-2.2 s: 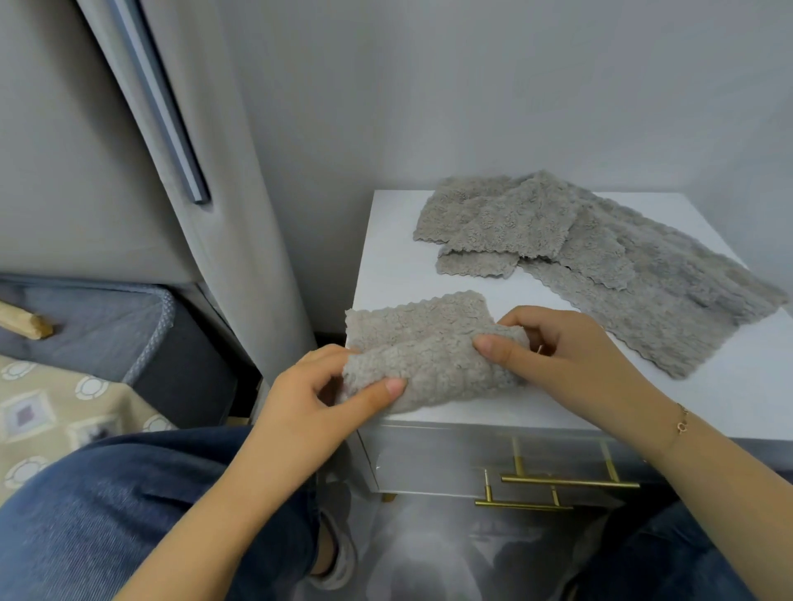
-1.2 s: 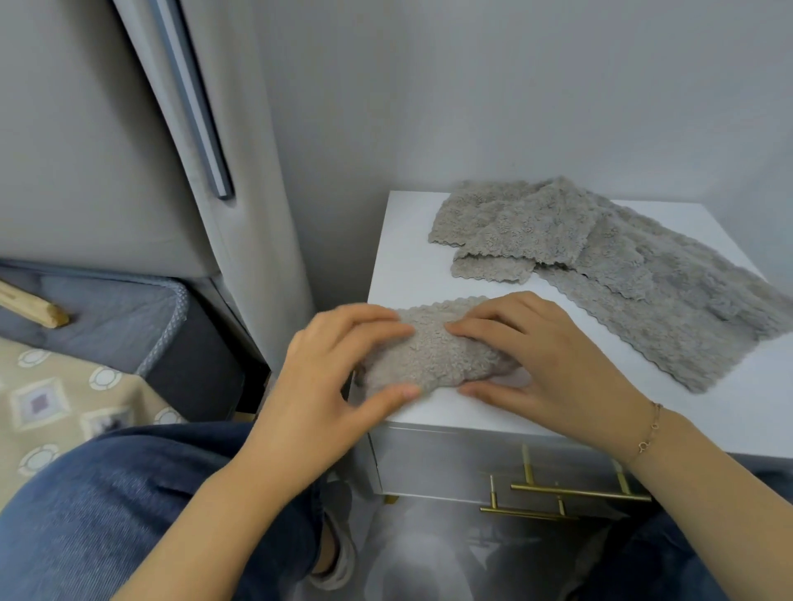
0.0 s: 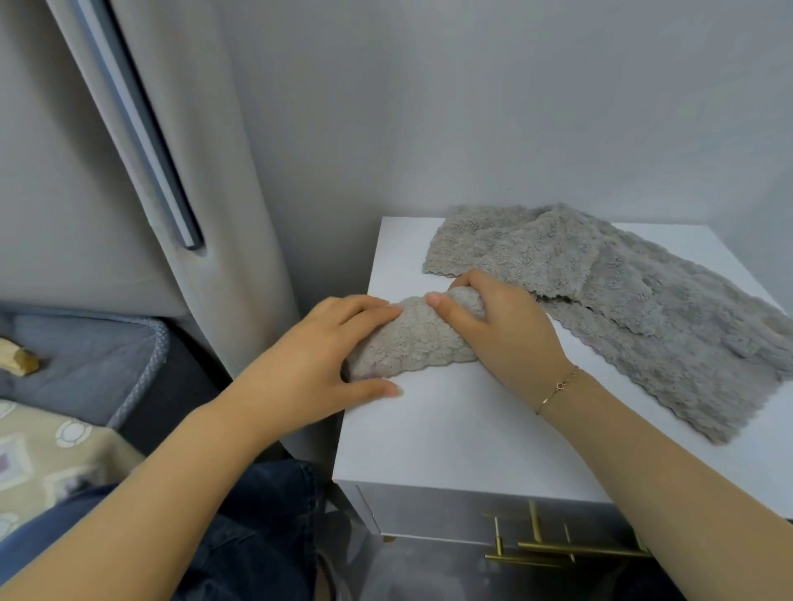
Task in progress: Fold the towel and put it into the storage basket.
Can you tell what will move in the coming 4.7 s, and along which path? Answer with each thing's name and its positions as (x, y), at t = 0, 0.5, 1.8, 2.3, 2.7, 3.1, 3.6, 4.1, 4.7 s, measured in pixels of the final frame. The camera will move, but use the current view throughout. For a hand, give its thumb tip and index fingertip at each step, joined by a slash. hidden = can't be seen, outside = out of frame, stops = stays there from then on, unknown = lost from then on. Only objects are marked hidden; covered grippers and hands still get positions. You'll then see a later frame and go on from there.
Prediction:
gray textured towel: (414, 335) (445, 339) hidden hidden hidden outside outside outside outside
left hand: (401, 388)/(401, 307) (426, 390)/(414, 321) outside unknown
right hand: (433, 294)/(450, 293) (482, 346)/(472, 342) unknown

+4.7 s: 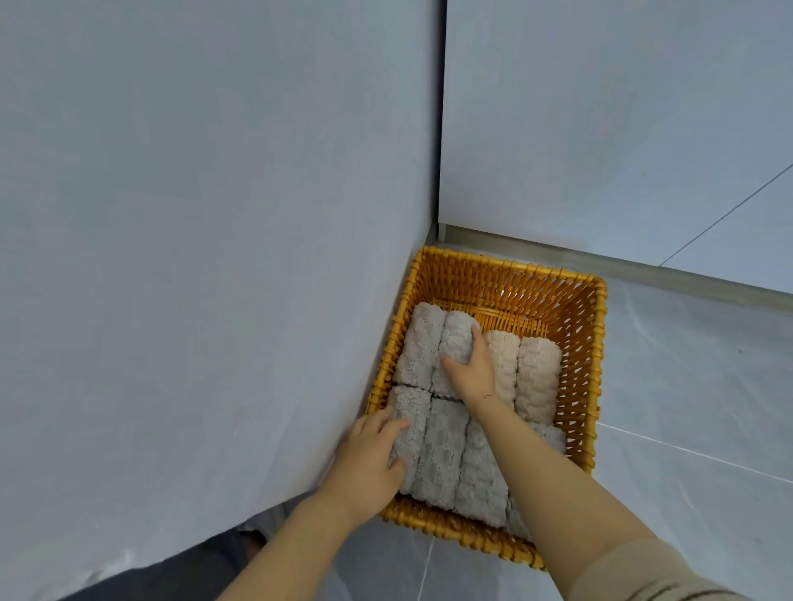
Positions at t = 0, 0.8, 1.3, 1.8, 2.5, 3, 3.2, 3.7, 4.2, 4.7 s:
gray textured towel: (454, 353) (441, 537) hidden hidden hidden hidden hidden hidden hidden hidden
left hand: (406, 445)/(412, 404) (386, 572)/(413, 524) unknown
right hand: (441, 353)/(475, 325) (471, 458)/(458, 420) unknown

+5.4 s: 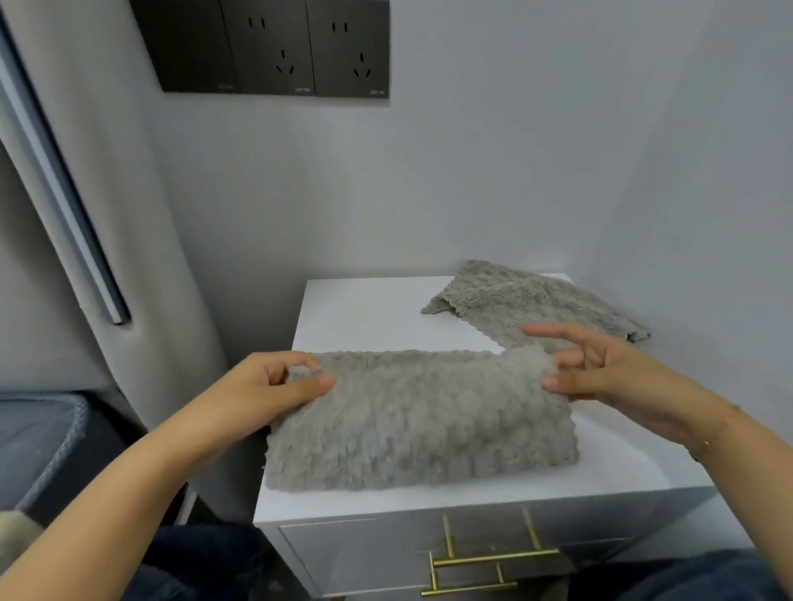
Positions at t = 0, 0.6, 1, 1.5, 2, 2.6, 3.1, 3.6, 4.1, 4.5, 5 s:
gray textured towel: (424, 418) (421, 398) (421, 402) (421, 393) (414, 398) (415, 387) (422, 368) (468, 359) (398, 391) (376, 382) (357, 364)
left hand: (345, 372)/(331, 398) (325, 342)/(319, 361) (341, 362)/(328, 354) (335, 346)/(342, 325) (329, 346)/(326, 352) (321, 337)/(324, 344) (326, 331)/(327, 341) (385, 377)/(370, 388) (344, 438)/(323, 449) (329, 421)/(303, 436) (358, 426)/(366, 393)
right hand: (537, 392)/(518, 340) (517, 344)/(529, 352) (490, 359)/(513, 358) (509, 362)/(533, 354) (507, 369)/(534, 350) (517, 341)/(520, 326) (532, 295)/(534, 293) (604, 250)/(610, 220) (375, 272)/(371, 266) (317, 291)/(314, 287) (379, 370)/(365, 360)

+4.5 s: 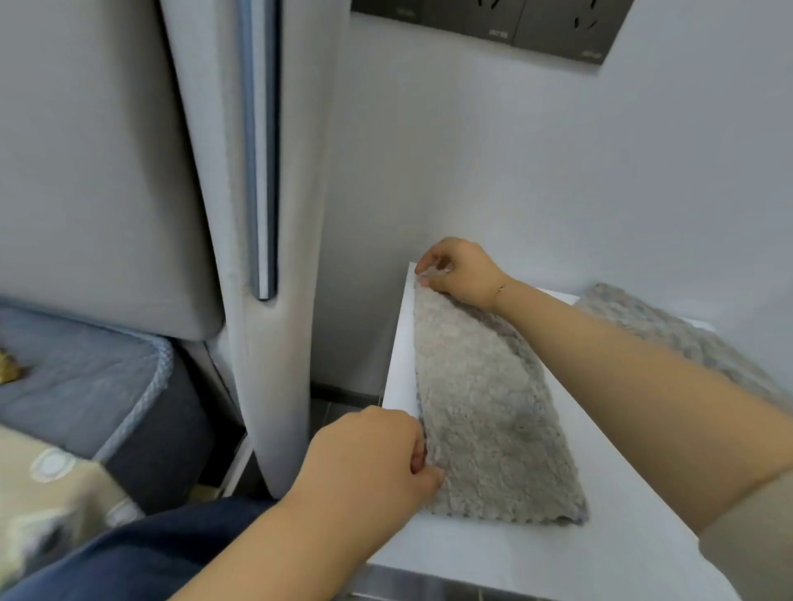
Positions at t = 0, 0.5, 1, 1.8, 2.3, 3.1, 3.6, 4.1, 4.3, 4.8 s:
gray textured towel: (487, 409) (485, 391) (489, 396) (489, 403) (475, 395) (477, 384) (481, 406) (467, 394) (470, 394) (472, 389)
left hand: (448, 456)/(413, 464) (511, 492)/(510, 442) (492, 536)/(496, 431) (520, 534)/(519, 492) (477, 465)/(436, 450) (458, 483)/(453, 428) (467, 481)/(452, 486) (438, 426)/(380, 453) (433, 427)/(398, 425) (464, 489)/(460, 399)
right hand: (424, 281)/(420, 274) (513, 407)/(493, 388) (541, 497)/(519, 418) (557, 516)/(534, 485) (532, 446)/(541, 461) (534, 475)/(521, 432) (550, 469)/(562, 486) (530, 417)/(561, 456) (538, 414)/(543, 400) (516, 467)/(508, 412)

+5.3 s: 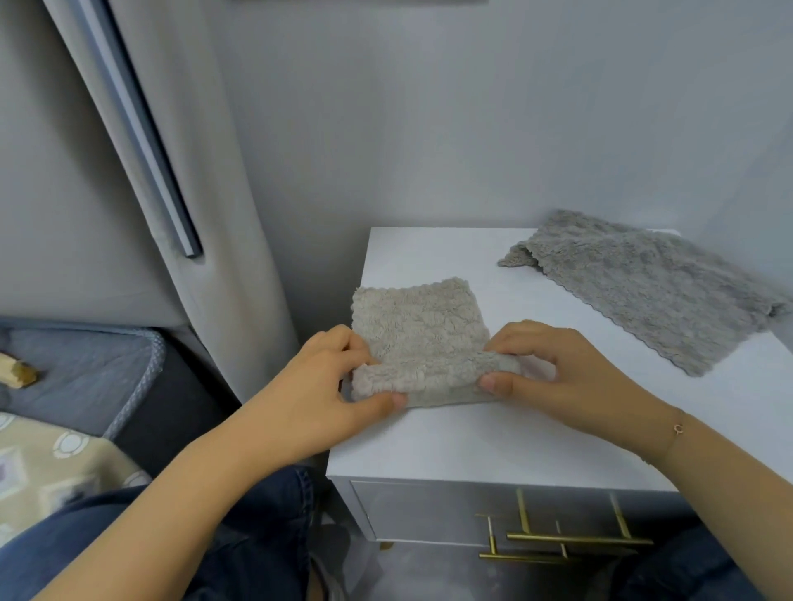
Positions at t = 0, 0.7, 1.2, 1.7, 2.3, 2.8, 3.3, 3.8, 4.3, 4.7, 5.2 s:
gray textured towel: (424, 347) (419, 340) (417, 335) (425, 354) (418, 339) (453, 361) (510, 352) outside hidden hidden outside
left hand: (408, 399)/(384, 394) (388, 343)/(327, 378) (398, 387)/(392, 325) (398, 370)/(387, 360) (383, 325)/(369, 344) (414, 382)/(432, 319) (481, 337)/(488, 304) (685, 346)/(703, 336) unknown
right hand: (473, 381)/(479, 377) (462, 325)/(486, 324) (464, 382)/(457, 327) (473, 345)/(463, 343) (445, 301)/(489, 331) (469, 417)/(454, 299) (528, 371)/(510, 338) outside unknown

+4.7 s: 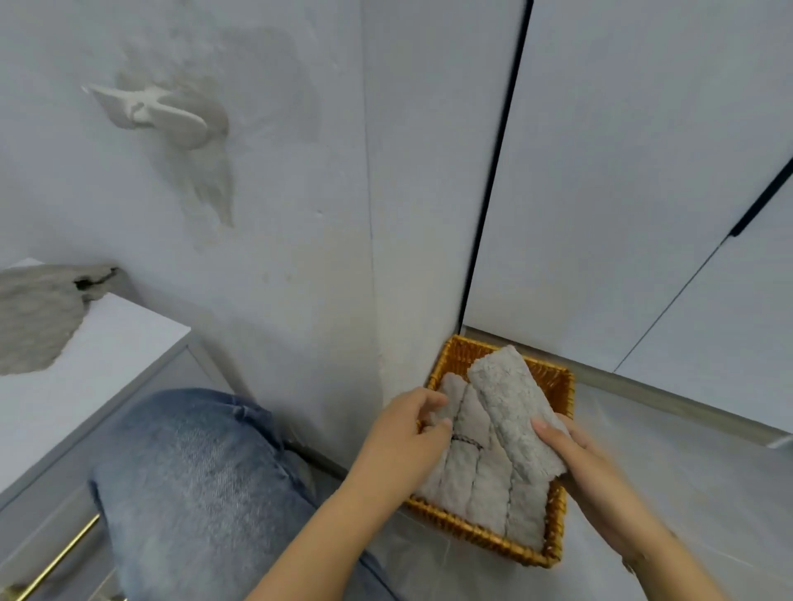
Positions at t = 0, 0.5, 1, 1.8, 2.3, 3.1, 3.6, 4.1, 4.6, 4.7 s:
gray textured towel: (518, 413) (527, 411) (501, 423) (507, 422) (516, 406) hidden hidden hidden hidden hidden
gray textured towel: (37, 312) (37, 312) (37, 312) (37, 312) (37, 312) (37, 312) (37, 312) outside outside outside
left hand: (447, 412)/(454, 393) (473, 406)/(473, 394) (436, 449)/(439, 425) (445, 452)/(454, 432) (480, 423)/(495, 411) (132, 400)/(129, 364) outside (54, 343)/(51, 336) outside outside
right hand: (533, 418)/(518, 411) (528, 415)/(534, 418) (504, 428)/(514, 418) (497, 437)/(517, 417) (519, 413)/(515, 394) (197, 390)/(159, 365) (16, 303)/outside (65, 313)/(49, 302) (26, 374)/outside outside

